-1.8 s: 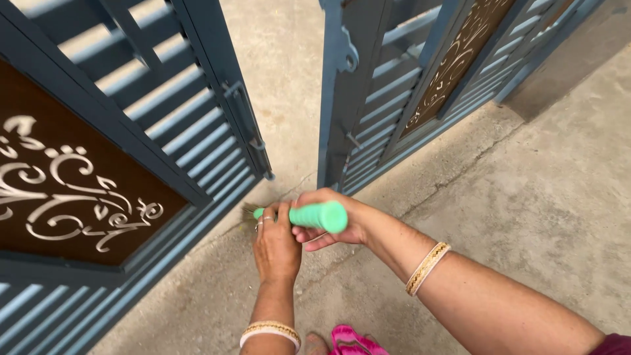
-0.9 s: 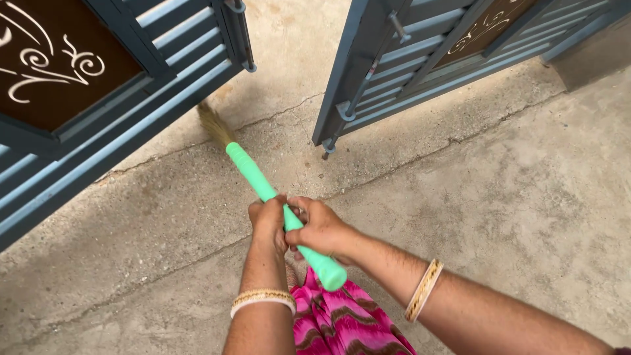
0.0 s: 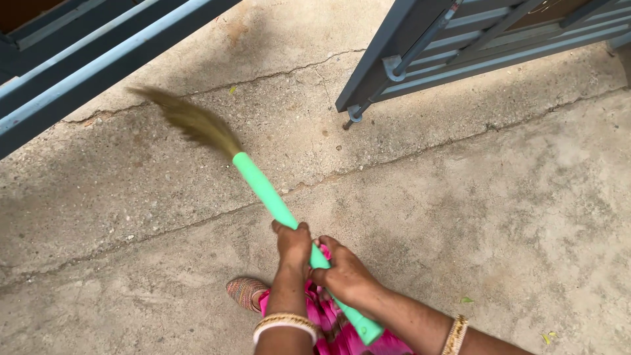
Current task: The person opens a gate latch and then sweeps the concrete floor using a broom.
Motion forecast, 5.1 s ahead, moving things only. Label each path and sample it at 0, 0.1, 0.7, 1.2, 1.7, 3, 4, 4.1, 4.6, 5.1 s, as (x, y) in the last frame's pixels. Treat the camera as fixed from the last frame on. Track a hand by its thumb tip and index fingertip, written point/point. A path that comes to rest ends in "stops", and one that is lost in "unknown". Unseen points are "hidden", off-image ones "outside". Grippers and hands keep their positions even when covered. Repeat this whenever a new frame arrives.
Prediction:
grass broom with green handle: (258, 183) (272, 169) (208, 205) (270, 139) (259, 141) (190, 40) (197, 47) (183, 67) (106, 128) (189, 59)
blue metal gate leaf with brown panel: (69, 49) (69, 49) (69, 49) (69, 49) (69, 49) outside outside stops
left hand: (305, 227)/(273, 221) (314, 220)/(283, 209) (256, 225)/(242, 228) (287, 188)/(266, 172) (273, 190)/(253, 174) (204, 89)/(185, 75) (217, 110)/(194, 100) (205, 123)/(183, 115) (152, 168)/(143, 166) (205, 113)/(194, 100)
right hand: (311, 274)/(321, 238) (325, 252)/(332, 234) (274, 256)/(279, 230) (283, 228)/(300, 208) (260, 220)/(278, 209) (190, 116)/(207, 98) (202, 132)/(217, 109) (193, 148)/(206, 125) (139, 177)/(150, 160) (185, 137)/(207, 122)

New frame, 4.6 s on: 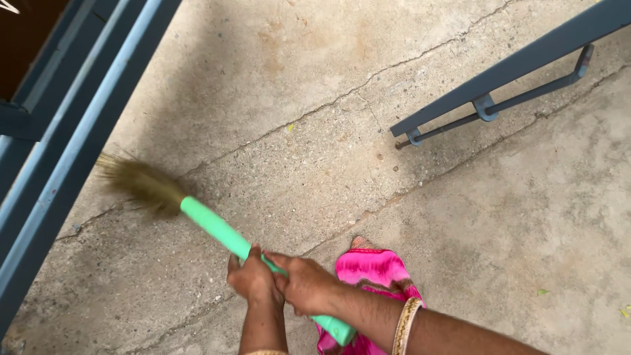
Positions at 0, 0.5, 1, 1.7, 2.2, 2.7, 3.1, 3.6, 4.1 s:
grass broom with green handle: (212, 225) (276, 138) (196, 165) (285, 47) (222, 74) outside (243, 39) (305, 16) (349, 85)
left hand: (256, 249)/(241, 245) (299, 187)/(279, 172) (230, 188)/(227, 187) (303, 100)/(284, 93) (245, 104)/(240, 107) (277, 56)/(264, 48) (262, 82)/(250, 83) (316, 67)/(304, 61) (354, 129)/(335, 121)
right hand: (270, 276)/(265, 250) (299, 224)/(306, 197) (249, 203)/(244, 184) (318, 124)/(318, 106) (269, 105)/(263, 97) (277, 70)/(282, 51) (276, 94)/(276, 81) (323, 92)/(328, 72) (372, 151)/(372, 136)

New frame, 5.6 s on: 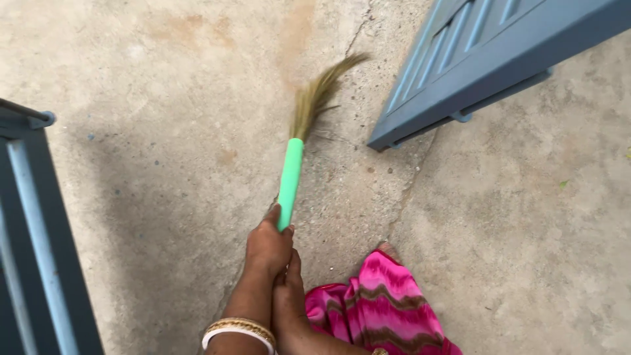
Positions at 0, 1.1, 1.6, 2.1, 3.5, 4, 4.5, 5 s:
grass broom with green handle: (290, 179) (233, 107) (324, 52) (270, 33) outside outside outside outside
left hand: (291, 229)/(276, 205) (253, 151)/(235, 141) (324, 99)/(305, 87) (281, 74)/(264, 72) outside outside/(256, 1) outside outside
right hand: (285, 258)/(277, 250) (254, 176)/(248, 156) (328, 125)/(329, 110) (287, 84)/(283, 72) outside outside/(273, 0) outside outside

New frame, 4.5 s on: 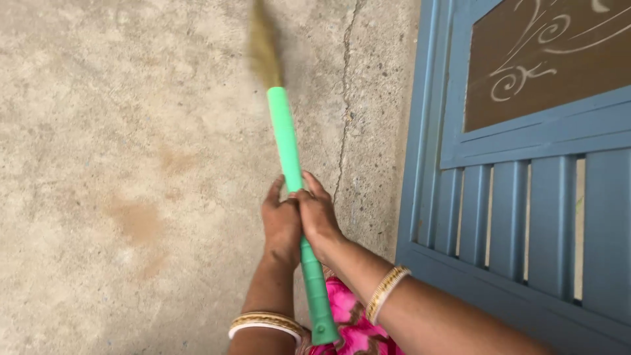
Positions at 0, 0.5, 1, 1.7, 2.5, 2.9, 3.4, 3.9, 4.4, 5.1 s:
grass broom with green handle: (286, 141) (318, 127) (230, 124) (195, 190) (202, 265) (120, 319) (181, 310) (106, 327) (208, 251) (256, 153)
left hand: (290, 195)/(277, 177) (316, 166)/(310, 158) (252, 172)/(238, 161) (223, 233)/(215, 220) (211, 308)/(208, 286) (152, 351)/(145, 333) outside/(185, 344) outside/(130, 354) (220, 298)/(216, 280) (264, 205)/(249, 187)
right hand: (300, 192)/(300, 171) (319, 166)/(324, 152) (263, 166)/(255, 151) (222, 227)/(218, 211) (215, 313)/(216, 289) outside/(154, 331) outside/(192, 344) outside/(151, 342) (223, 297)/(216, 283) (276, 213)/(278, 193)

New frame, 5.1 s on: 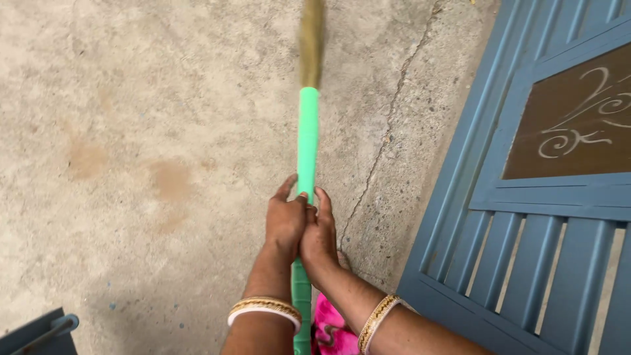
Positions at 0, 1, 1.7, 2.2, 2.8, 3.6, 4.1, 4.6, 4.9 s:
grass broom with green handle: (307, 146) (333, 106) (229, 69) (287, 33) (242, 14) (410, 10) outside outside outside
left hand: (301, 195)/(290, 175) (326, 156)/(316, 139) (247, 104)/(236, 101) (287, 75)/(272, 62) (257, 56)/(242, 53) (401, 32)/(394, 25) (324, 8)/(301, 12) outside outside
right hand: (310, 205)/(315, 189) (337, 164)/(341, 150) (245, 104)/(245, 95) (294, 101)/(302, 89) (262, 45)/(262, 40) (395, 41)/(399, 42) (334, 11)/(327, 6) (363, 12)/(373, 11) outside

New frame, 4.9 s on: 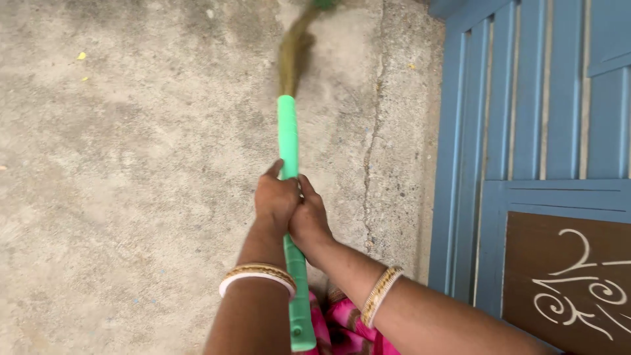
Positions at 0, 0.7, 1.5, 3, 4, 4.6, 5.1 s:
grass broom with green handle: (288, 141) (70, 188) (51, 248) outside (106, 305) outside (144, 223)
left hand: (293, 181)/(280, 162) (128, 231)/(96, 228) (120, 266)/(99, 268) outside (153, 290)/(140, 300) (237, 322)/(237, 334) (193, 218)/(176, 228)
right hand: (296, 194)/(291, 174) (146, 243)/(136, 217) (112, 276)/(111, 254) outside (175, 310)/(147, 292) (265, 307)/(236, 315) (221, 230)/(199, 207)

